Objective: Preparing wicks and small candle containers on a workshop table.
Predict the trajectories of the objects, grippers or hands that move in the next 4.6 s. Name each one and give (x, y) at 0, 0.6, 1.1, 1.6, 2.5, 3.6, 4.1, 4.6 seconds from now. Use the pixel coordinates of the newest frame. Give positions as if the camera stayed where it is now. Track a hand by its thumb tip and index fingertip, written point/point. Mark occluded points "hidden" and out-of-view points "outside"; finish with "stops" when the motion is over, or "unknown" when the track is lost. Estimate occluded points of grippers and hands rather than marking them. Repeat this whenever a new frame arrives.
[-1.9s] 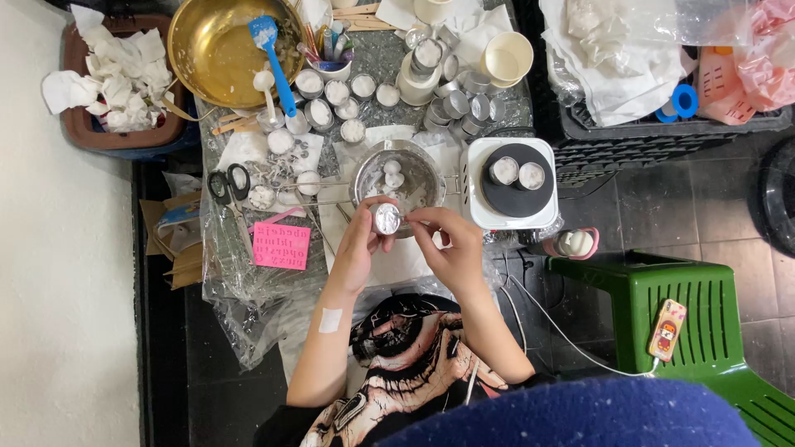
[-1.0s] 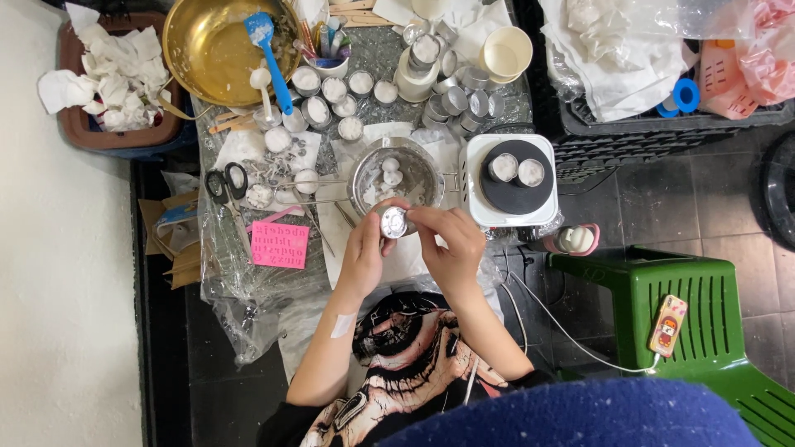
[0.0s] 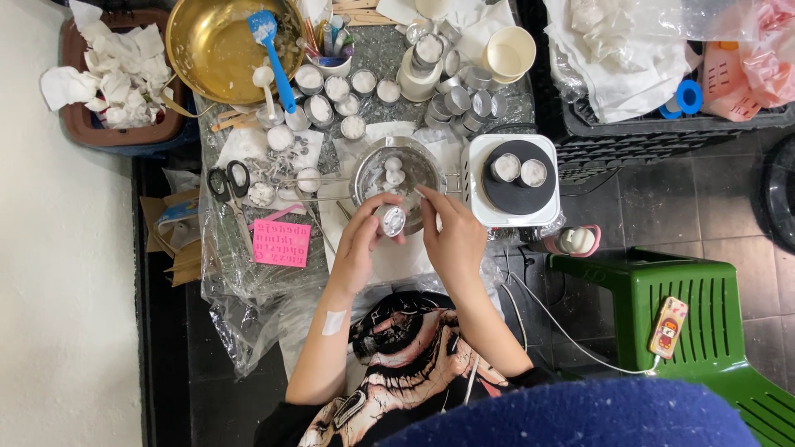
left hand: (374, 216)/(399, 202) (366, 205)/(397, 196) (396, 225)/(393, 186) (394, 227)/(392, 190) (368, 214)/(385, 190) (383, 219)/(401, 200) (400, 224)/(386, 187) (399, 224)/(388, 192)
right hand: (424, 202)/(420, 188) (416, 206)/(419, 191) (415, 209)/(420, 183) (425, 215)/(407, 183) (423, 210)/(417, 179) (422, 216)/(418, 210) (417, 211)/(417, 205) (413, 215)/(414, 191)

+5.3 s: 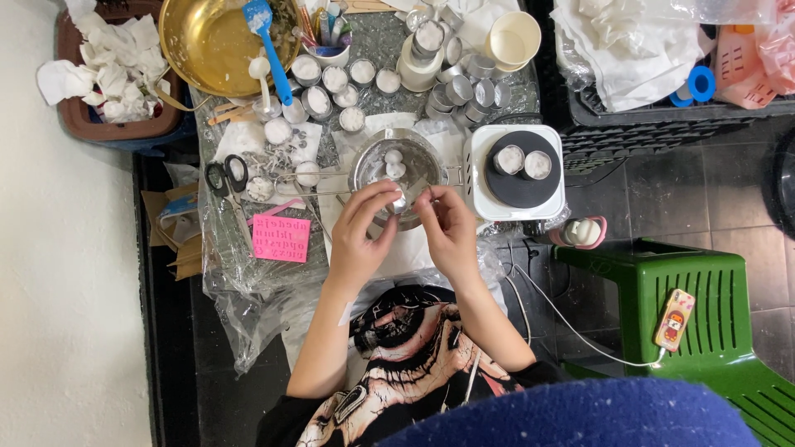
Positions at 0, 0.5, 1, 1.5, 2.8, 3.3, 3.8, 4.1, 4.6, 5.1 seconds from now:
small aluminium tealight cup with wax residue: (395, 200) (377, 198) (402, 199) (415, 121) (427, 29) (438, 30) hidden hidden hidden hidden
aluminium tealight cup with white wax: (352, 119) (352, 119) (352, 119) (352, 119) (352, 119) (352, 119) (350, 126) (350, 129) (373, 199) (381, 197)
round metal strainer with wax pieces: (399, 170) (399, 170) (399, 170) (404, 183) (395, 195) (392, 193) stops
left hand: (396, 217)/(397, 193) (387, 210)/(362, 171) (392, 215)/(388, 189) (366, 205)/(365, 187) (342, 221)/(341, 196) (342, 222)/(339, 196) (343, 223)/(340, 196) (357, 234)/(335, 185) (391, 215)/(369, 179) (372, 206)/(369, 174)
right hand: (421, 201)/(421, 199) (421, 212)/(406, 183) (393, 214)/(408, 181) (408, 135)/(421, 104) (421, 48)/(430, 12) (437, 46)/outside (358, 133)/(357, 102) (343, 145)/(337, 113) (388, 189)/(369, 169) (412, 205)/(407, 190)

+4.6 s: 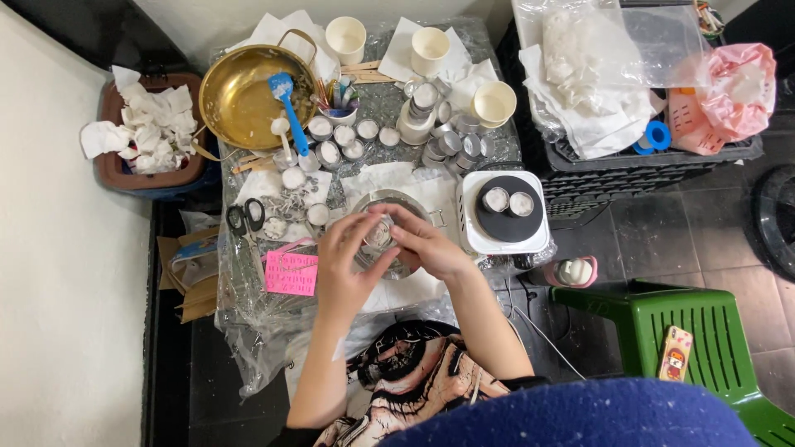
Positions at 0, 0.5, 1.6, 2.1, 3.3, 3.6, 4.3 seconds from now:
aluminium tealight cup with white wax: (379, 231) (385, 232) (390, 238) (388, 243) (387, 241) (388, 244) (385, 253)
left hand: (394, 249)/(374, 217) (377, 242)/(374, 214) (392, 253)/(384, 222) (389, 254)/(385, 225) (386, 251)/(385, 229) (386, 252)/(389, 231) (378, 252)/(391, 245)
right hand: (391, 227)/(374, 210) (412, 241)/(408, 228) (417, 238)/(413, 234) (416, 239)/(408, 233) (406, 236)/(401, 231) stops

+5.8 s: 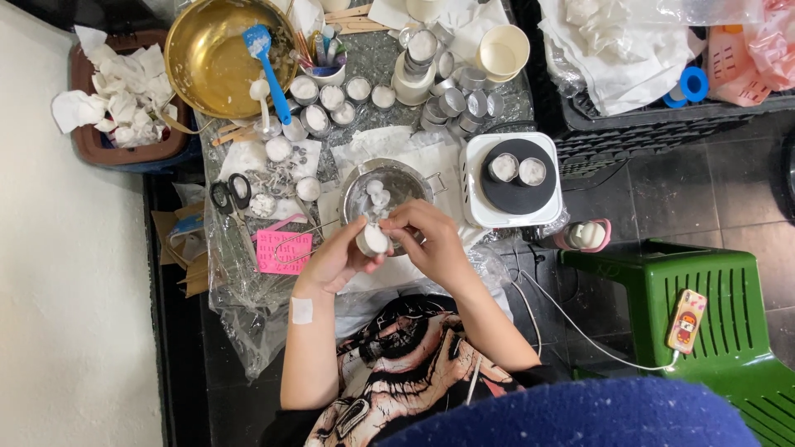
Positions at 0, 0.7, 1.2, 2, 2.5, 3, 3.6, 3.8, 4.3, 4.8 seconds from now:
aluminium tealight cup with white wax: (373, 240) (373, 219) (376, 214) (368, 217) (368, 218) (373, 223) (381, 226) (382, 229) (384, 238) (382, 236)
thin metal pick tool: hidden hidden (394, 197) (393, 207) (393, 214) (389, 214) hidden hidden hidden hidden
left hand: (359, 216)/(383, 234) (381, 233)/(367, 205) (386, 231)/(366, 200) (385, 233)/(357, 206) (387, 232)/(352, 200) (391, 231)/(362, 208) (398, 240)/(372, 216) (398, 247)/(377, 218) (394, 259)/(388, 217) (382, 261)/(392, 214)
right hand: (389, 231)/(389, 225) (413, 222)/(396, 200) (409, 212)/(399, 195) (412, 230)/(400, 190) (409, 224)/(404, 213) (400, 221)/(394, 211) (410, 224)/(396, 214) (406, 223)/(395, 216) (408, 231)/(398, 222) (408, 232)/(399, 224)

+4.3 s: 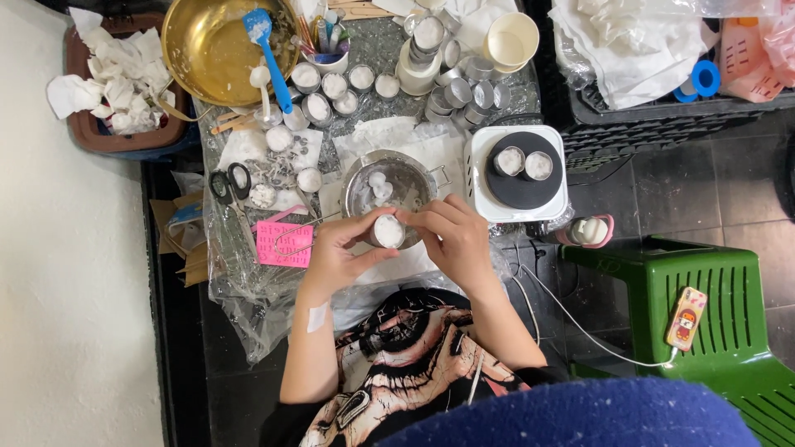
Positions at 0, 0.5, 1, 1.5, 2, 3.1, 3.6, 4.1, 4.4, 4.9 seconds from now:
aluminium tealight cup with white wax: (388, 231) (386, 230) (385, 237) (383, 242) (392, 222) (391, 216) (393, 214) (386, 208) (382, 207) (375, 211)
left hand: (398, 253)/(393, 210) (385, 255)/(397, 206) (378, 254)/(396, 215) (372, 256)/(397, 223) (387, 233)/(404, 206) (372, 214)/(398, 203) (375, 211)/(400, 202) (365, 204)/(391, 191) (359, 204)/(388, 193) (359, 212)/(374, 191)
right hand: (413, 224)/(402, 216) (413, 226)/(404, 218) (414, 232)/(403, 226) (407, 239)/(397, 230) (406, 222)/(402, 212) (414, 212)/(414, 213) (414, 210)/(414, 209) (408, 210)/(409, 207) (407, 208)/(405, 205) (420, 216)/(400, 188)

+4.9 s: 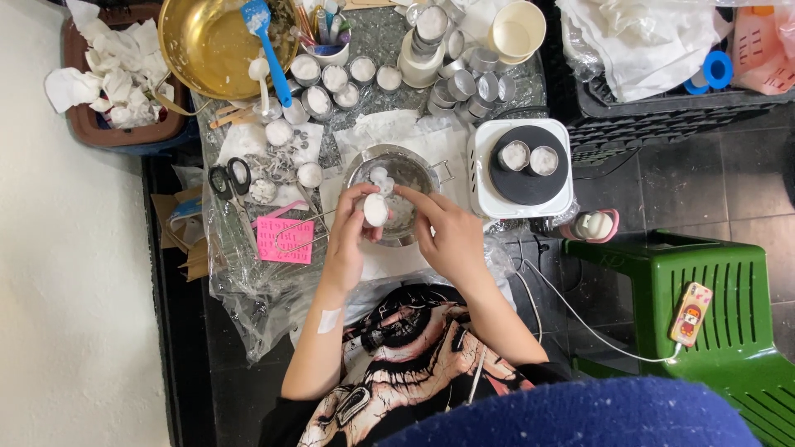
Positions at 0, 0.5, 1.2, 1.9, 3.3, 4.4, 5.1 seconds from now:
aluminium tealight cup with white wax: (375, 210) (379, 214) (381, 214) (382, 219) (381, 216) (397, 208) (391, 211)
thin metal pick tool: hidden (393, 209) (394, 207) hidden (398, 197) (424, 197) hidden
left hand: (358, 211)/(374, 190) (367, 217)/(377, 194) (371, 219)/(380, 196) (359, 210)/(391, 203) (375, 214)/(377, 195) (399, 224)/(381, 192) (389, 225)/(381, 196)
right hand: (421, 215)/(400, 187) (411, 217)/(400, 205) (414, 216)/(402, 204) (413, 217)/(402, 206) (420, 211)/(411, 194) (408, 219)/(416, 199) (405, 225)/(401, 200)

